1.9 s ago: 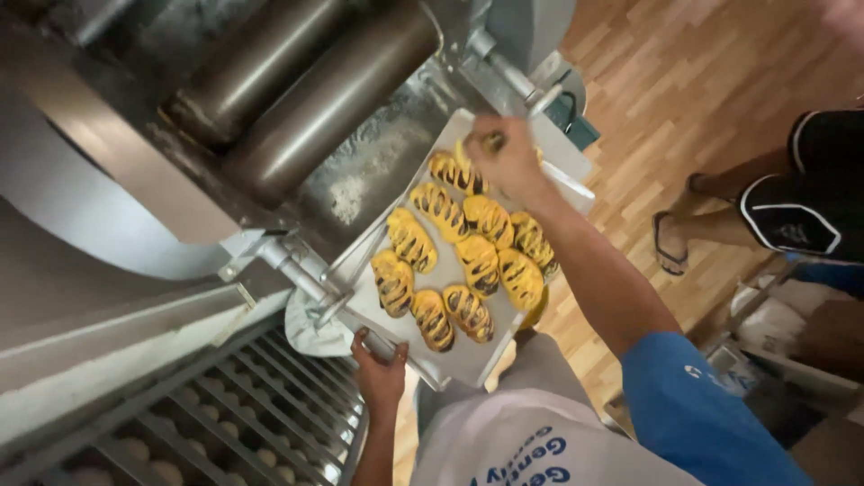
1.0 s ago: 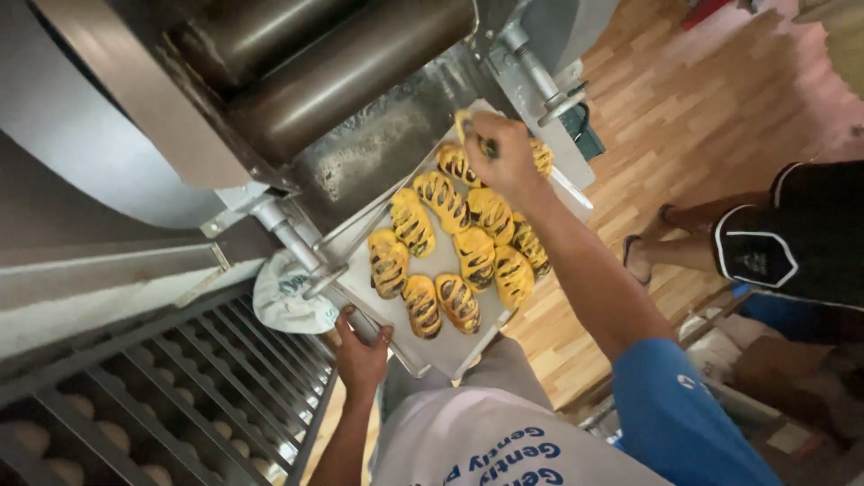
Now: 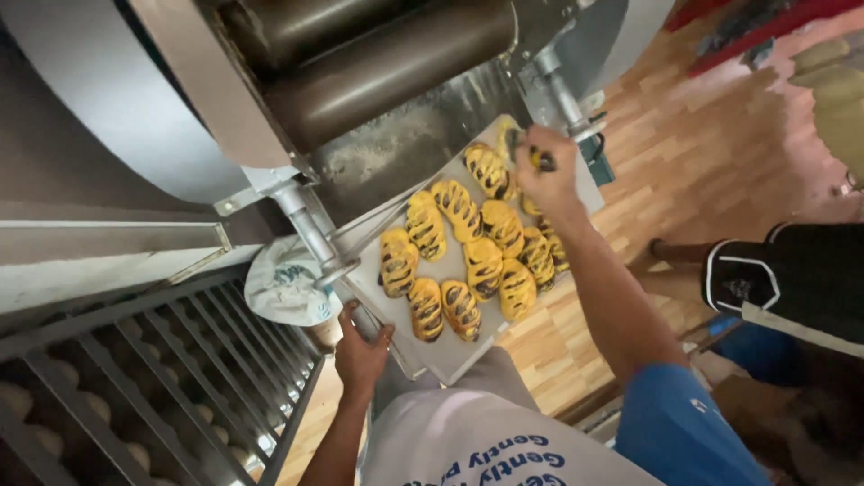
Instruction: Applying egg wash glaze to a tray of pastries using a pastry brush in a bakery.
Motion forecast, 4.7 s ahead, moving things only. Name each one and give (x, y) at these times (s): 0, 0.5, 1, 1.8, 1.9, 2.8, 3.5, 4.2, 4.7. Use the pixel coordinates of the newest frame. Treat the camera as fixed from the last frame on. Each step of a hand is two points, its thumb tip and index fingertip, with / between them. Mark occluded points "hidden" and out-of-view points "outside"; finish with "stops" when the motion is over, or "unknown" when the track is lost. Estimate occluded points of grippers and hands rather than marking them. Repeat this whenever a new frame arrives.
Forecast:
pastry brush with green and yellow handle: (524, 149) (479, 206) (512, 185) (554, 166) (557, 163) (522, 197) (514, 151) (482, 106) (454, 118)
yellow pastry with dark stripes: (486, 169) (489, 168) (485, 159) (505, 156) (514, 144) (478, 181) (488, 185) (484, 181) (478, 188)
right hand: (513, 150)/(512, 173) (482, 198)/(471, 208) (520, 179)/(536, 196) (555, 155)/(556, 162) (563, 157)/(565, 174) (520, 185)/(516, 201) (515, 139)/(529, 151) (468, 138)/(466, 131) (447, 128)/(447, 129)

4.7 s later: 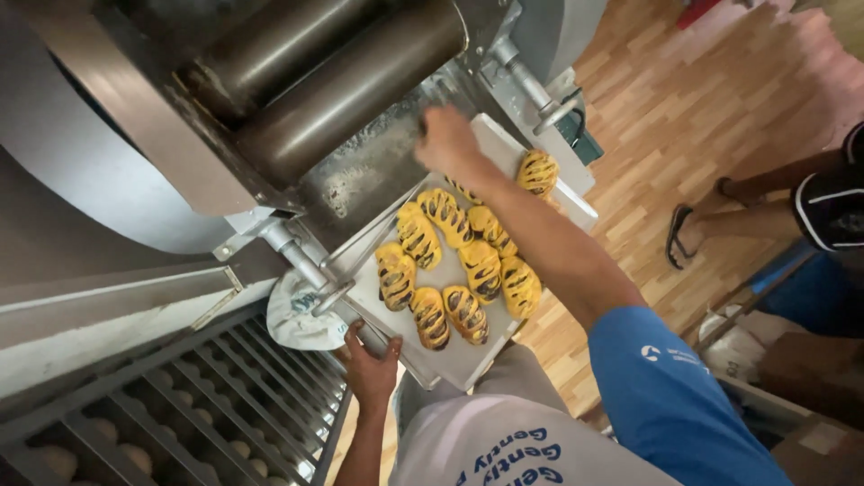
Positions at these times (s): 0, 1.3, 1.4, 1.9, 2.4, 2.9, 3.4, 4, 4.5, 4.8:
pastry brush with green and yellow handle: (424, 126) (490, 194) (488, 198) (513, 144) (504, 199) (544, 180) (515, 211) (539, 208) (576, 173) (521, 194)
yellow pastry with dark stripes: (463, 189) (485, 152) (488, 150) (489, 156) (490, 154) stops
yellow pastry with dark stripes: (536, 174) (536, 174) (536, 174) (536, 174) (536, 174) (536, 174) (536, 174) (530, 177) (527, 177) (515, 176)
right hand: (419, 136)/(420, 137) (480, 195)/(483, 201) (477, 200)/(479, 200) (503, 141)/(504, 142) (504, 192)/(503, 206) (540, 181)/(539, 194) (518, 201)/(508, 211) (547, 196)/(542, 214) (565, 177)/(561, 180) (537, 177)/(535, 194)

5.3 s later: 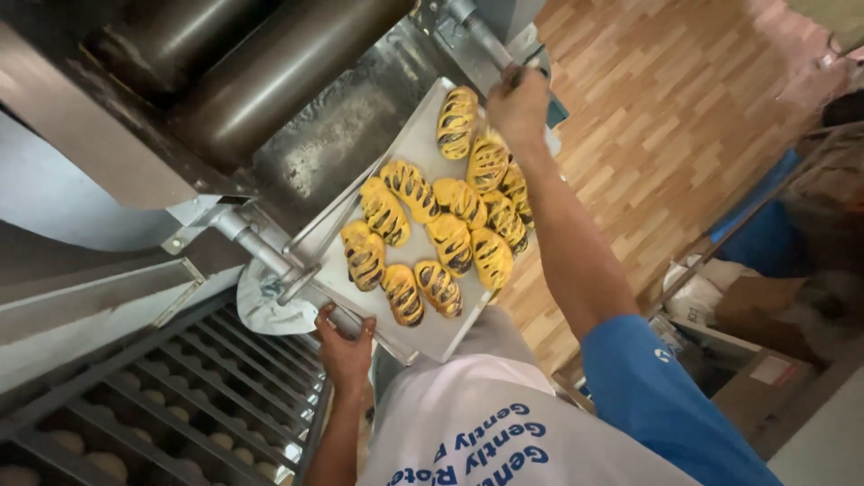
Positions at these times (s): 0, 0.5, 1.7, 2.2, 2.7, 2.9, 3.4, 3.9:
pastry brush with green and yellow handle: (508, 86) (483, 114) (541, 166) (489, 221) (528, 223) (530, 219) (524, 189) (565, 211)
right hand: (499, 87)/(493, 93) (468, 107)/(473, 108) (546, 156)/(540, 169) (492, 208)/(484, 220) (531, 232)/(523, 228) (538, 215)/(536, 222) (510, 185)/(512, 189) (574, 223)/(566, 222)

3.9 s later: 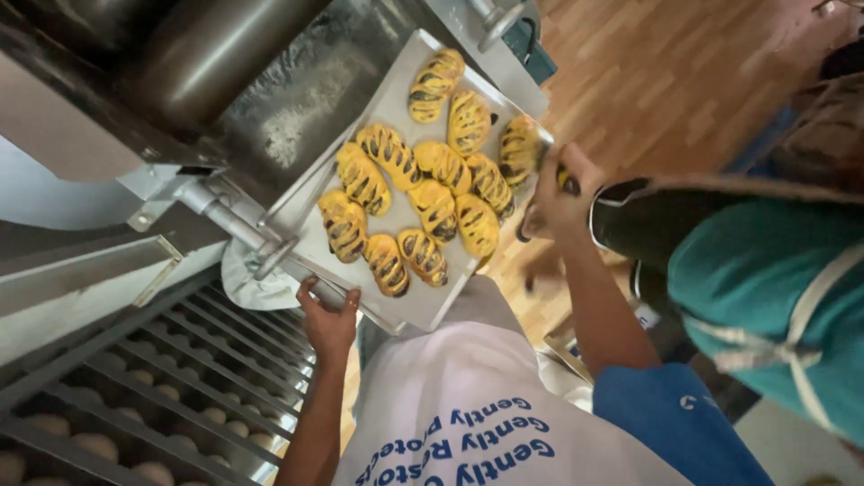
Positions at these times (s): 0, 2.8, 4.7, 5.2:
pastry brush with green and yellow handle: (556, 171) (671, 200) (642, 284) (780, 180)
right hand: (565, 184)/(556, 183) (695, 183)/(706, 214) (674, 273)/(672, 292) (854, 200)/(795, 194)

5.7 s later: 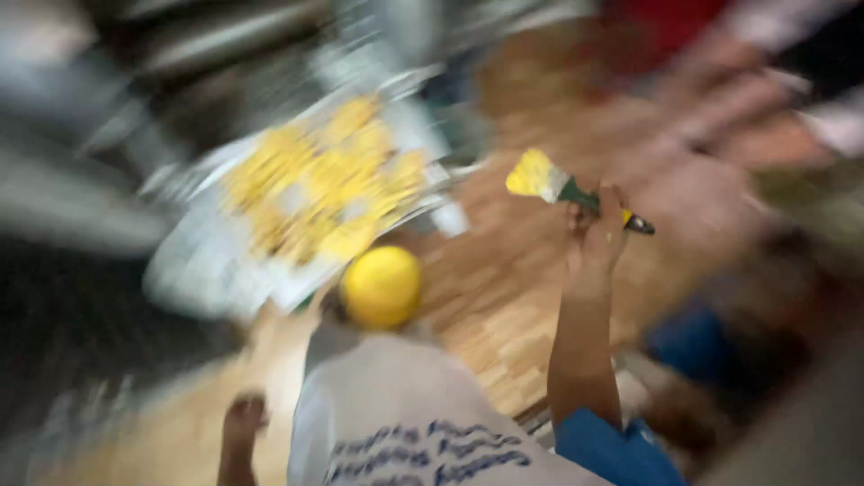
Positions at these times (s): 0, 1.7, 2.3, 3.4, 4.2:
pastry brush with green and yellow handle: (575, 194) (273, 193) (276, 177) (341, 121) (403, 165)
left hand: (258, 391)/(259, 393) (145, 429)/(152, 430) (160, 457)/(167, 459) (188, 451)/(192, 454) (194, 446)/(197, 446)
right hand: (611, 188)/(607, 202) (279, 177)/(278, 180) (281, 162)/(283, 162) (323, 114)/(330, 118) (430, 150)/(414, 163)

